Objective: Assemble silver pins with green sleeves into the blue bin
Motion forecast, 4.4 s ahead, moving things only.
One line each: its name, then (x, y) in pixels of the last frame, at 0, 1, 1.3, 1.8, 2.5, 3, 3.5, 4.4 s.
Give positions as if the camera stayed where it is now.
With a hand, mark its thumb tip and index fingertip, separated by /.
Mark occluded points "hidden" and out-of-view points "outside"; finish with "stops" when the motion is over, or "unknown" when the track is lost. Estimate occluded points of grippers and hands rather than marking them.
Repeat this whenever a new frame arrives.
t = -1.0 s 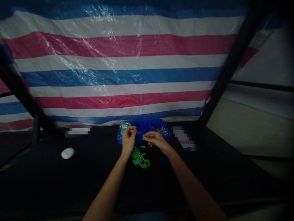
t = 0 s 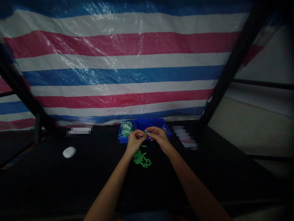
left hand: (147, 136)/(145, 135) (145, 134)/(142, 132) (144, 132)/(144, 133) (148, 136)/(145, 134) (145, 135)/(145, 133) (83, 135)/(81, 130) (77, 138)/(76, 133) (116, 121)/(115, 116)
right hand: (148, 133)/(146, 130) (147, 134)/(146, 133) (148, 134)/(146, 132) (149, 132)/(147, 130) (147, 133)/(146, 132) (149, 132)/(148, 128) (145, 148)/(143, 145) (144, 146)/(144, 146)

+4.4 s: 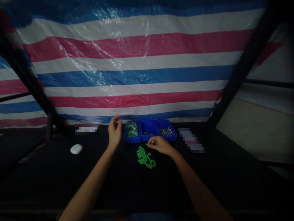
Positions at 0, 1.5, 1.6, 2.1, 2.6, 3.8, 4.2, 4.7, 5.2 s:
green sleeve: (147, 145) (151, 135) stops
left hand: (121, 121)/(121, 116) (152, 138)/(151, 136) (152, 138)/(151, 136) (152, 138)/(151, 137) (149, 137)/(149, 136) (148, 137)/(150, 134) (148, 137)/(151, 134) (146, 137)/(149, 134) (146, 137)/(149, 134)
right hand: (148, 146)/(148, 146) (152, 136)/(151, 134) (152, 135)/(151, 133) (152, 135)/(151, 133) (152, 135)/(151, 134) (150, 140)/(149, 134) (150, 140)/(149, 134) (150, 137)/(150, 133) (150, 136)/(150, 132)

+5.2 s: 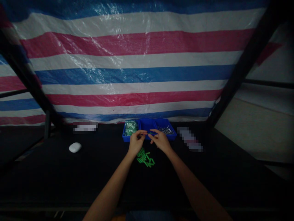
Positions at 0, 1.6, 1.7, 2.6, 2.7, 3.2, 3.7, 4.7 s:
green sleeve: (148, 153) (147, 152) (147, 152) (149, 136) (149, 136) (149, 137) (150, 135) (149, 133)
right hand: (149, 135)/(149, 131) (149, 155)/(148, 154) (150, 155)/(148, 154) (149, 140)/(149, 139) (149, 139)/(149, 139) (150, 139)/(149, 139) (152, 136)/(151, 135) (151, 135)/(150, 133)

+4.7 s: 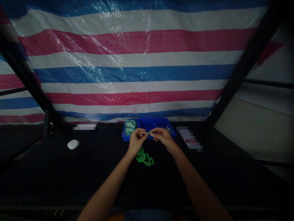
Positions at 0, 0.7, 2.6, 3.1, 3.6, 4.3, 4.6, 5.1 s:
green sleeve: hidden hidden hidden hidden (147, 150) (147, 149) (147, 148) (151, 132)
left hand: (149, 135)/(146, 132) (131, 130)/(131, 126) (83, 130)/(84, 124) (84, 131)/(87, 126) (79, 132)/(79, 128) (90, 131)/(87, 128) (91, 130)/(89, 126) (150, 134)/(151, 133)
right hand: (151, 134)/(150, 133) (150, 135)/(151, 134) (147, 161)/(142, 150) (146, 161)/(142, 150) (147, 154)/(146, 152) (146, 152)/(147, 151) (145, 150)/(147, 150) (152, 131)/(153, 138)

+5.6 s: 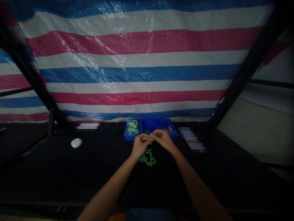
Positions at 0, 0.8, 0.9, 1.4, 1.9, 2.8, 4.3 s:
left hand: (153, 139)/(151, 139) (151, 138)/(151, 135) (150, 137)/(151, 134) (150, 136)/(150, 134) (149, 136)/(147, 133) (151, 138)/(152, 134) (83, 133)/(82, 129)
right hand: (150, 134)/(152, 138) (152, 136)/(151, 137) (152, 137)/(151, 137) (150, 139)/(151, 136) (151, 136)/(152, 131) (151, 135)/(149, 131) (151, 152)/(150, 147)

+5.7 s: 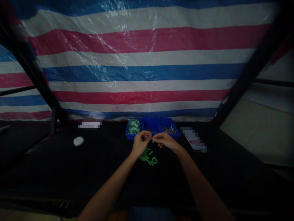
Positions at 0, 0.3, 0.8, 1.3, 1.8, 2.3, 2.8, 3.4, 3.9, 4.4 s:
green sleeve: (152, 138) (152, 137) (152, 136) (152, 135) (152, 133) (152, 135) (151, 133) (153, 133) (155, 130) hidden
left hand: (152, 137)/(152, 134) (152, 137)/(150, 134) (152, 136)/(152, 135) (154, 138)/(152, 135) (154, 139)/(150, 132) (152, 138)/(151, 133) (152, 136)/(149, 133) (153, 136)/(152, 136) (106, 126)/(105, 122) (90, 131)/(90, 126)
right hand: (153, 139)/(153, 141) (153, 138)/(152, 139) (152, 139)/(152, 138) (154, 136)/(153, 133) (154, 134)/(153, 131) (153, 135)/(152, 135) (153, 136)/(153, 135) (154, 134)/(153, 132) (155, 131)/(156, 129) (153, 133)/(153, 129)

